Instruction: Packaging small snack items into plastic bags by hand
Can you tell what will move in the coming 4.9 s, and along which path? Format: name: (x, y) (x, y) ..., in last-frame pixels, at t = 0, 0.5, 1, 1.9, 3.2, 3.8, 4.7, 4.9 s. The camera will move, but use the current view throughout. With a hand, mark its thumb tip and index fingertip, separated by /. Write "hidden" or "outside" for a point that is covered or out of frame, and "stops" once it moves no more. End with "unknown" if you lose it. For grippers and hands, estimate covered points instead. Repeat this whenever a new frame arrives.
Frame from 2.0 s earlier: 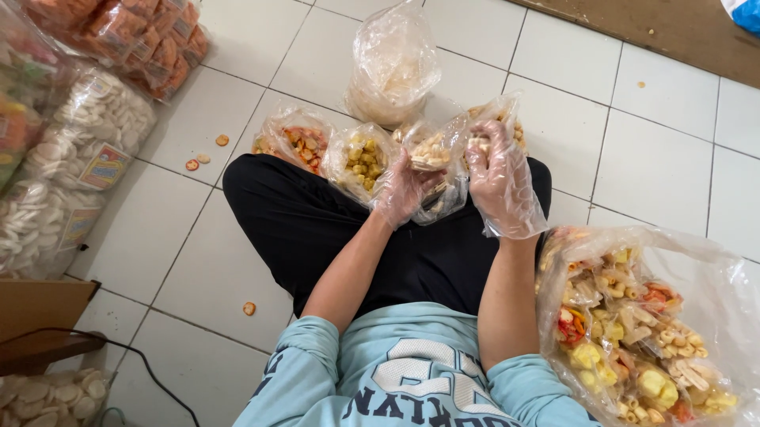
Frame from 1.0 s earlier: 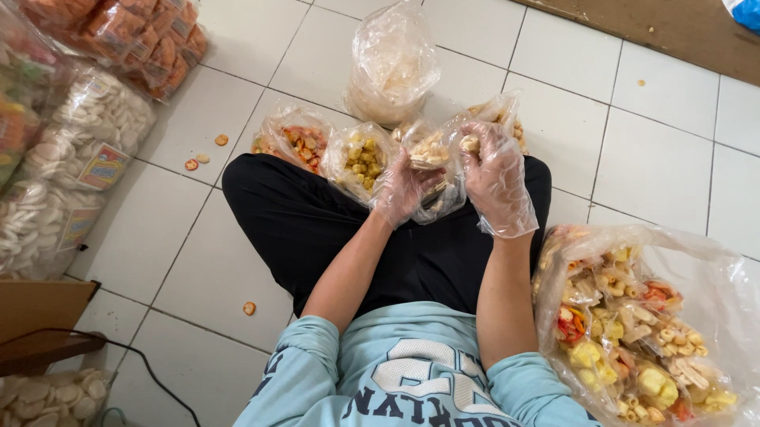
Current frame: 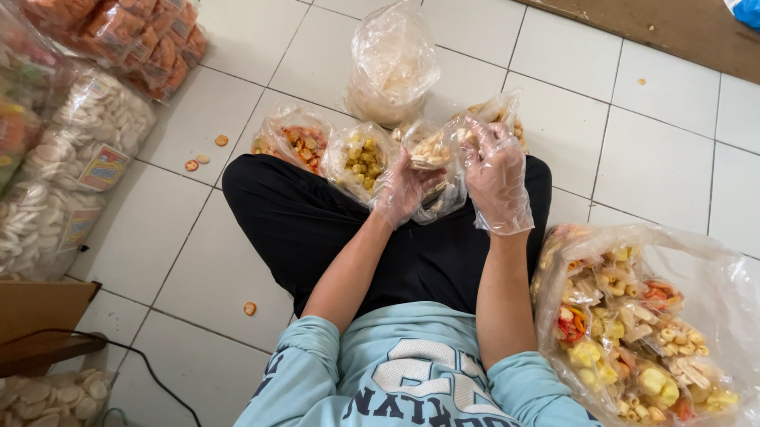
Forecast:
small clear bag of pale snack sticks: (432, 148) (431, 149) (432, 149) (431, 149) (436, 146) (422, 138) (416, 135) (417, 135)
right hand: (457, 141)/(466, 119) (458, 142)/(477, 135) (454, 139)/(465, 128) (475, 135)/(473, 115) (464, 145)/(454, 131) (466, 138)/(465, 114) (408, 184)/(420, 185) (405, 182)/(419, 184)

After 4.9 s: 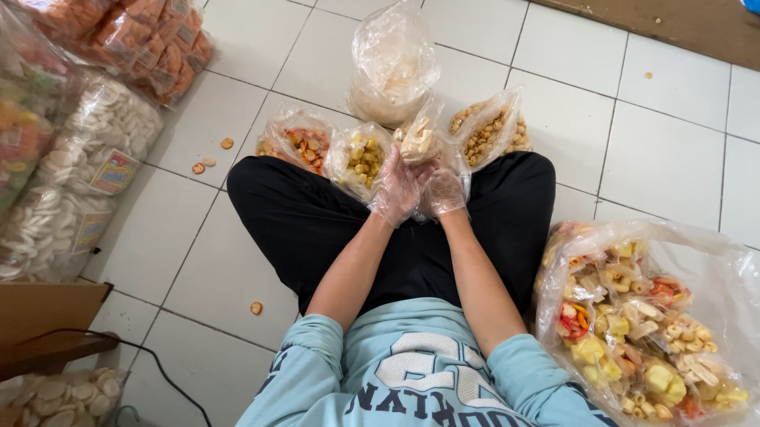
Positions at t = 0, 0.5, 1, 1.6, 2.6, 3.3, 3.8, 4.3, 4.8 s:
small clear bag of pale snack sticks: (418, 138) (418, 138) (418, 140) (418, 140) (420, 141) (430, 147) stops
handful of pale snack sticks: hidden hidden hidden hidden (461, 149) (472, 145) (477, 149) (480, 149) (489, 143)
right hand: (409, 184)/(423, 186) (404, 187)/(418, 188) (405, 189)/(419, 190) (415, 195)/(423, 195) (456, 144)/(454, 142) (457, 139)/(457, 134) (458, 144)/(467, 137) (494, 124)/(483, 137) (505, 124)/(495, 129)

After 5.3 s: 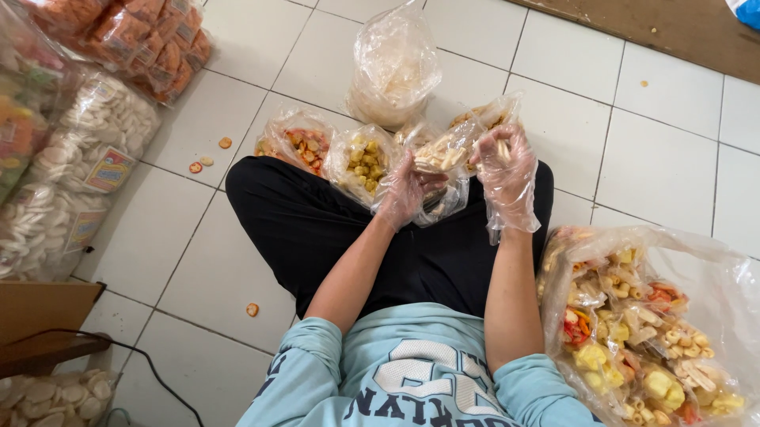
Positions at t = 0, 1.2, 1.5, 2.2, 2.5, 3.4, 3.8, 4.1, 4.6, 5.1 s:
small clear bag of pale snack sticks: (441, 151) (443, 155) (423, 143) (444, 155) (444, 155) (443, 154) (453, 160) stops
left hand: (408, 150)/(431, 161) (410, 149)/(433, 160) (399, 147)/(427, 151) (413, 150)/(438, 161) (413, 151)/(438, 162) (413, 151)/(437, 165) (420, 155)/(442, 166) stops
right hand: (482, 138)/(485, 141) (465, 145)/(472, 141) (492, 131)/(484, 122) (486, 136)/(479, 135) (482, 146)/(477, 142) (485, 140)/(476, 139) (488, 135)/(485, 133) (468, 147)/(474, 142) (480, 140)/(479, 136) (465, 149)/(478, 137)

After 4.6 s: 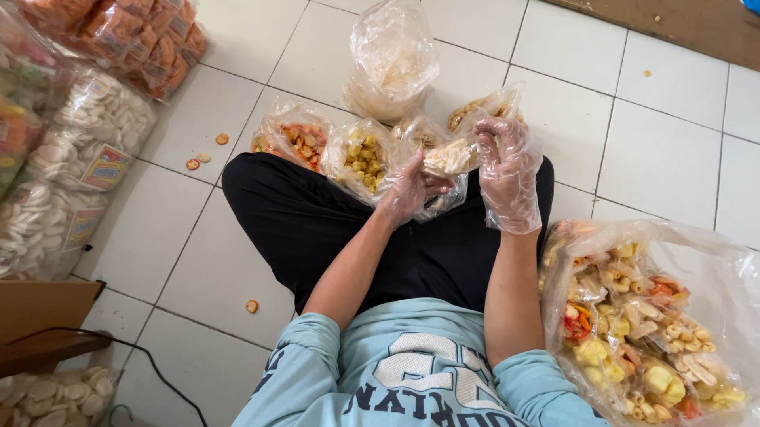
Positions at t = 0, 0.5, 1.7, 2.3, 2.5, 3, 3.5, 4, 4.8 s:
small clear bag of pale snack sticks: (451, 157) (448, 157) (447, 140) (450, 146) (452, 150) (452, 145) (451, 142) (434, 142) (420, 138)
handful of pale snack sticks: (493, 145) (488, 151) (517, 129) (500, 140) (485, 137) (479, 123) hidden hidden hidden
left hand: (421, 150)/(443, 160) (419, 149)/(442, 160) (410, 143)/(441, 148) (416, 147)/(447, 154) (420, 148)/(449, 156) (416, 146)/(446, 155) (415, 147)/(444, 154) (402, 143)/(433, 147) (391, 139)/(419, 146)
right hand: (478, 135)/(477, 131) (463, 144)/(476, 132) (503, 133)/(510, 119) (474, 133)/(484, 124) (476, 139)/(479, 125) (486, 135)/(496, 113) (489, 129)/(490, 100) (439, 161)/(438, 166) (420, 161)/(419, 166)

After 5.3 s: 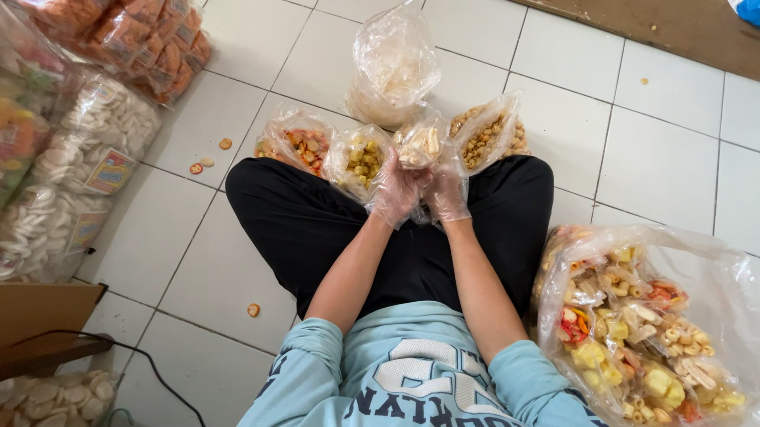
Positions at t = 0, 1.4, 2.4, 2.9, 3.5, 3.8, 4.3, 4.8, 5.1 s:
small clear bag of pale snack sticks: (419, 142) (433, 152) (435, 153) (436, 154) (434, 147) (436, 149) (437, 153) (422, 142) (418, 142)
handful of pale snack sticks: hidden (466, 148) (474, 150) (463, 151) (512, 140) (492, 125) (468, 145) hidden hidden
left hand: (391, 146)/(418, 152) (402, 150)/(425, 159) (403, 150)/(428, 160) (405, 151)/(433, 160) (401, 150)/(427, 158) (402, 150)/(429, 158) (406, 151)/(432, 160) (395, 147)/(423, 155) (391, 147)/(419, 153)
right hand: (425, 163)/(425, 166) (447, 145)/(460, 139) (454, 148)/(480, 141) (445, 156)/(463, 133) (507, 143)/(519, 126) (488, 126)/(496, 119) (452, 139)/(466, 135) (485, 129)/(475, 130) (427, 173)/(428, 172)

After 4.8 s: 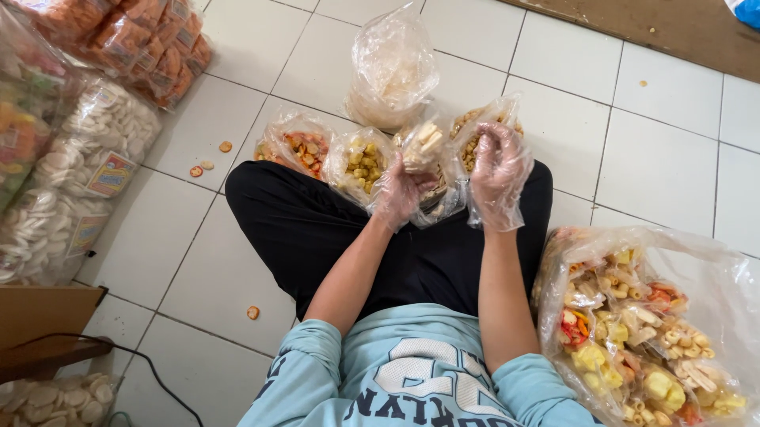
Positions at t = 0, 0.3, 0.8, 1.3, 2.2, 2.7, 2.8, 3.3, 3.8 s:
small clear bag of pale snack sticks: (423, 145) (418, 145) (418, 146) (419, 147) (416, 144) (425, 148) (426, 149) (433, 151) (435, 156)
right hand: (485, 132)/(474, 132) (428, 175)/(429, 174) (410, 179)/(414, 179) (411, 179)/(413, 180) (457, 149)/(458, 140) (454, 139)/(452, 125) (445, 142)/(446, 128) (455, 139)/(457, 123) (446, 140)/(447, 127)

